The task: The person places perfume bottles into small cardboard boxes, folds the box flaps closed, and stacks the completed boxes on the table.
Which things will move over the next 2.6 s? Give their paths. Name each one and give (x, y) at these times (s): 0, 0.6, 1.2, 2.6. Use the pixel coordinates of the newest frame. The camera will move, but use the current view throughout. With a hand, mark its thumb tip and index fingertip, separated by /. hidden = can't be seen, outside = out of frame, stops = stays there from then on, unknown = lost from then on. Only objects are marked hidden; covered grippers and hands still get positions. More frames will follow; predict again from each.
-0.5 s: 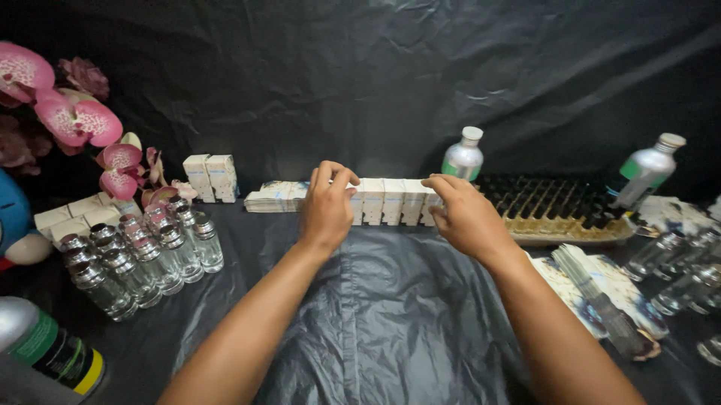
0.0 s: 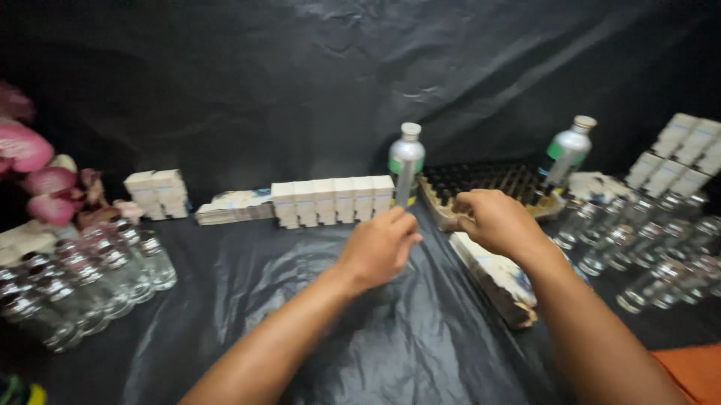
flat printed cardboard perfume box: hidden (496, 267) (479, 240) (326, 243)
left hand: (418, 238)/(410, 236) (484, 276)/(483, 273) (488, 222)/(454, 227) (334, 234)/(335, 221)
right hand: (458, 221)/(457, 216) (500, 275)/(516, 264) (486, 243)/(490, 225) (334, 238)/(346, 196)

